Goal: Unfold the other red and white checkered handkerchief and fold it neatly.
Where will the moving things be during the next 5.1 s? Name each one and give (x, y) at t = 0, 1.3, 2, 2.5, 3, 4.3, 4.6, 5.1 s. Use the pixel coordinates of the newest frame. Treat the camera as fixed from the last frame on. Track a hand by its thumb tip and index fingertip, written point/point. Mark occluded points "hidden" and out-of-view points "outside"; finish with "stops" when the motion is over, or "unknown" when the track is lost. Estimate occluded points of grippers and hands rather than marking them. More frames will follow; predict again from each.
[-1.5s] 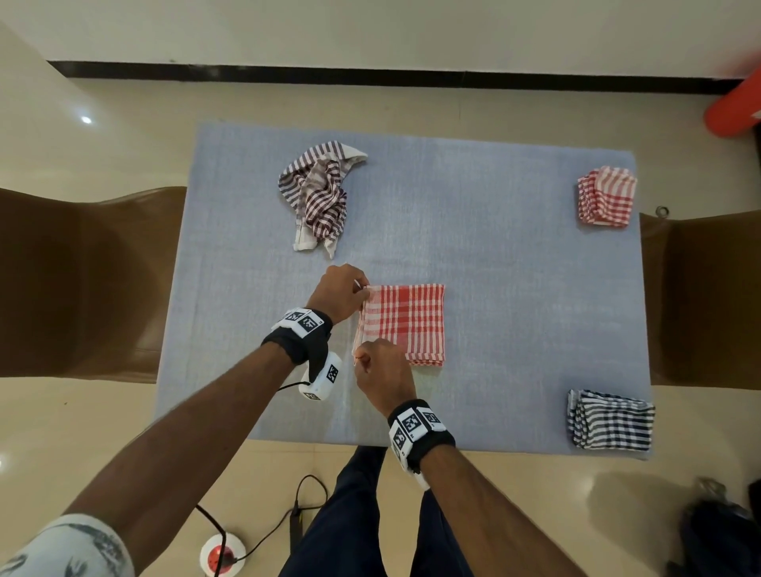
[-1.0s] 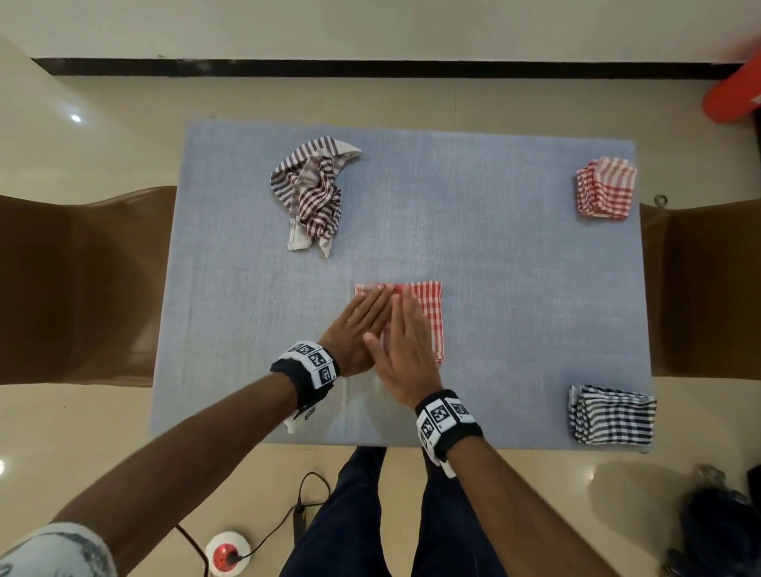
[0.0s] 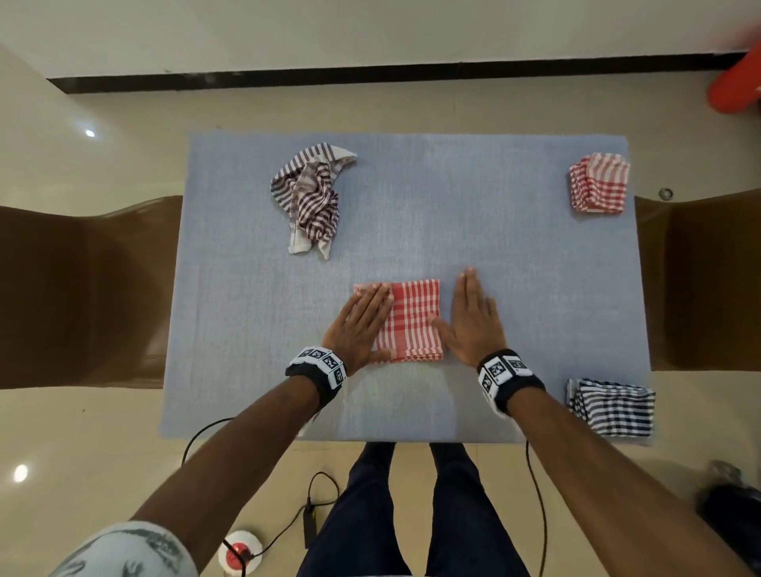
red and white checkered handkerchief: (403, 320) (470, 349) (472, 286) (436, 308) (434, 334) (434, 320) (439, 319) (447, 315)
left hand: (396, 354)/(383, 299) (446, 342)/(455, 340) (433, 277)/(434, 275) (390, 352)/(411, 338) (402, 364)/(410, 358) (403, 305)/(393, 311) (412, 308)/(407, 298) (426, 344)/(426, 301)
right hand: (432, 316)/(462, 280) (512, 340)/(515, 286) (498, 285)/(492, 279) (466, 354)/(460, 347) (466, 378)/(461, 357) (468, 310)/(478, 328) (479, 306)/(484, 323) (411, 356)/(424, 314)

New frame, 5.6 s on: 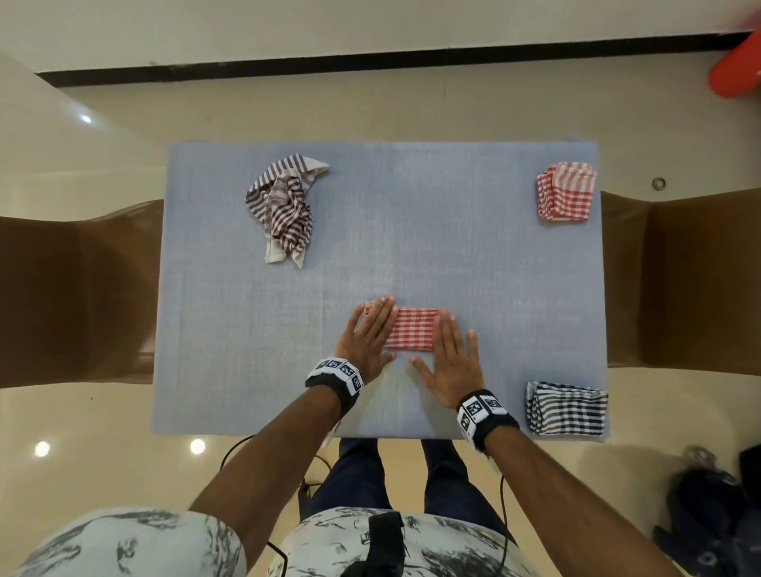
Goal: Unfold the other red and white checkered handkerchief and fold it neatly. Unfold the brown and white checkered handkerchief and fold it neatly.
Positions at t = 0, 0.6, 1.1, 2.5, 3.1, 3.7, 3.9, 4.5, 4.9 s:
red and white checkered handkerchief: (409, 328) (398, 331) (394, 339) (143, 512) (89, 458) (84, 447) (85, 447) (76, 462) (65, 446)
left hand: (396, 356)/(388, 308) (370, 345)/(356, 309) (370, 331)/(367, 319) (199, 406)/(212, 391) (195, 405)/(195, 392) (186, 425)/(161, 404) (176, 429)/(163, 409) (177, 430)/(168, 419) (183, 385)/(179, 381)
right hand: (414, 358)/(440, 322) (414, 354)/(426, 317) (410, 332)/(418, 320) (257, 405)/(263, 391) (224, 399)/(234, 389) (220, 410)/(220, 395) (217, 405)/(221, 394) (214, 413)/(227, 406) (259, 362)/(264, 359)

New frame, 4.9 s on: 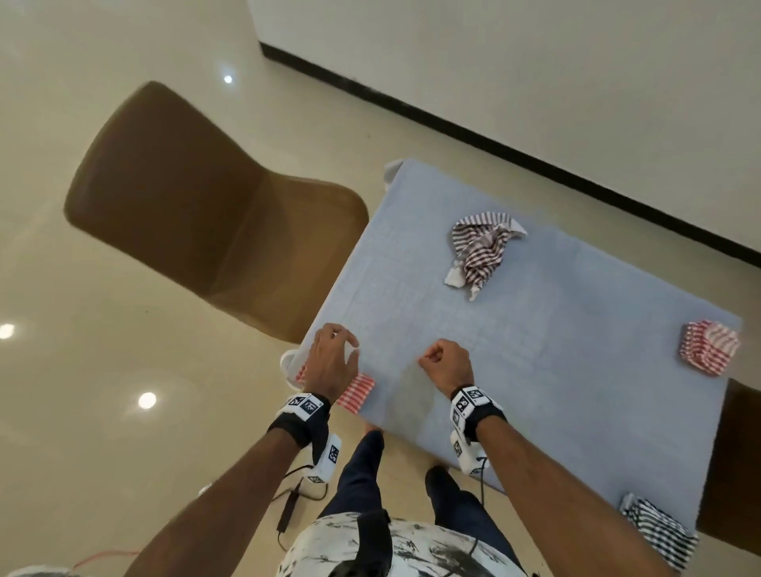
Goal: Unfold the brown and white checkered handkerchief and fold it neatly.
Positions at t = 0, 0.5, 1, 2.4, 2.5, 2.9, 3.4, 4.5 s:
brown and white checkered handkerchief: (480, 249) (480, 249) (481, 264) (747, 366) (752, 352) (719, 324) outside (709, 246)
left hand: (356, 353)/(355, 347) (409, 333)/(417, 306) (504, 290)/(525, 261) outside outside outside outside (657, 153)/(671, 146)
right hand: (418, 363)/(426, 363) (468, 310)/(470, 294) (518, 288)/(518, 271) outside outside outside outside outside

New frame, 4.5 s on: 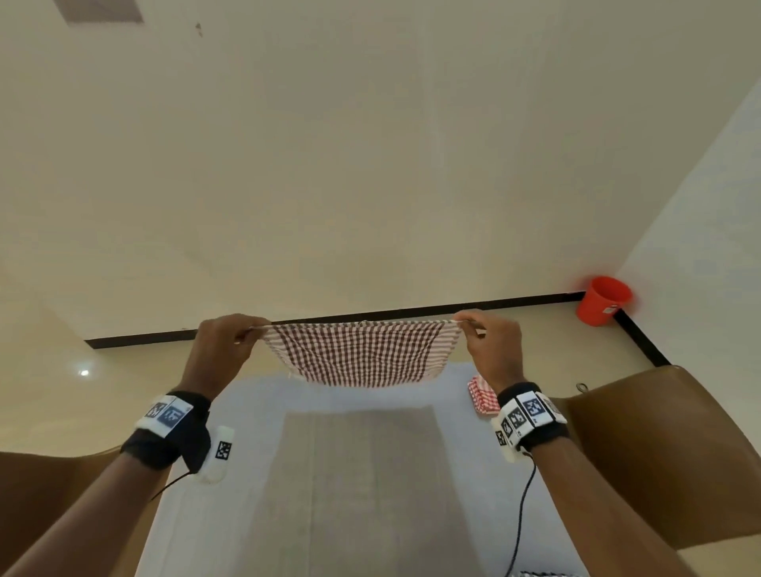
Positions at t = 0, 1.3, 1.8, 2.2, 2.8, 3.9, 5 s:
brown and white checkered handkerchief: (363, 352) (372, 501) stops
left hand: (262, 332)/(267, 325) outside (351, 556)/(342, 514) (351, 555)/(341, 515) (339, 559)/(319, 518) (322, 460)/(310, 432) outside
right hand: (459, 323)/(457, 315) outside (354, 566)/(369, 524) (436, 540)/(461, 504) (403, 501)/(423, 462) (386, 446)/(398, 419) outside

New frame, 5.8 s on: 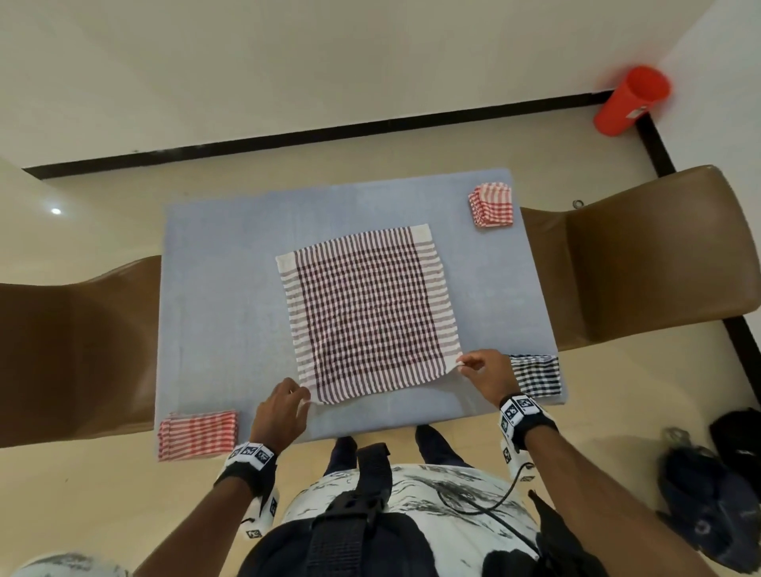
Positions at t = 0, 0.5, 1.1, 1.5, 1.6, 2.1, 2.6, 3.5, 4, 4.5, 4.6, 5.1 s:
brown and white checkered handkerchief: (370, 313) (372, 353) (368, 319) (368, 315) (368, 314) (365, 307) stops
left hand: (306, 406)/(305, 403) (291, 427)/(291, 421) (285, 315)/(282, 317) (284, 300)/(282, 303) (283, 297)/(282, 299) (307, 295)/(294, 281) (354, 337)/(342, 305) (344, 316)/(334, 287) (333, 280)/(330, 275) (330, 283)/(331, 275) (330, 277)/(330, 275) (329, 294)/(334, 282)
right hand: (461, 370)/(460, 364) (469, 410)/(470, 407) (443, 281)/(444, 281) (441, 270)/(443, 273) (442, 268)/(443, 272) (418, 266)/(428, 261) (398, 336)/(404, 303) (377, 317)/(381, 285) (389, 268)/(387, 268) (387, 266)/(389, 269) (387, 265)/(389, 267) (412, 277)/(424, 259)

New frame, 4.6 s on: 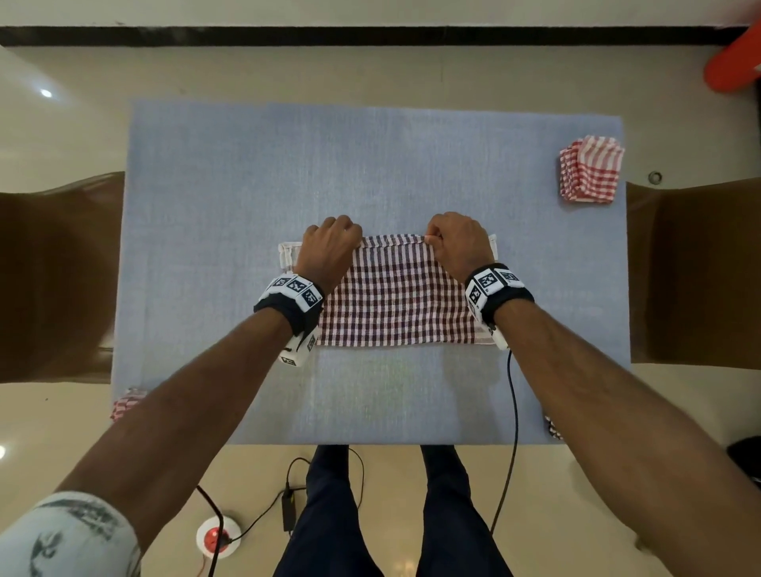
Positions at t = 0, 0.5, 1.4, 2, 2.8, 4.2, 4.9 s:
brown and white checkered handkerchief: (390, 292) (391, 289) (381, 293) (332, 286) (330, 290) (326, 291) (332, 293)
left hand: (352, 241)/(351, 237) (347, 265)/(356, 250) (291, 340)/(280, 341) (275, 335)/(273, 337) (275, 334)/(280, 346) (272, 338)/(277, 336) (287, 347)/(279, 346)
right hand: (431, 235)/(433, 238) (462, 258)/(483, 236) (461, 315)/(461, 325) (280, 334)/(286, 333) (294, 351)/(290, 342) (370, 346)/(366, 330) (386, 352)/(384, 340)

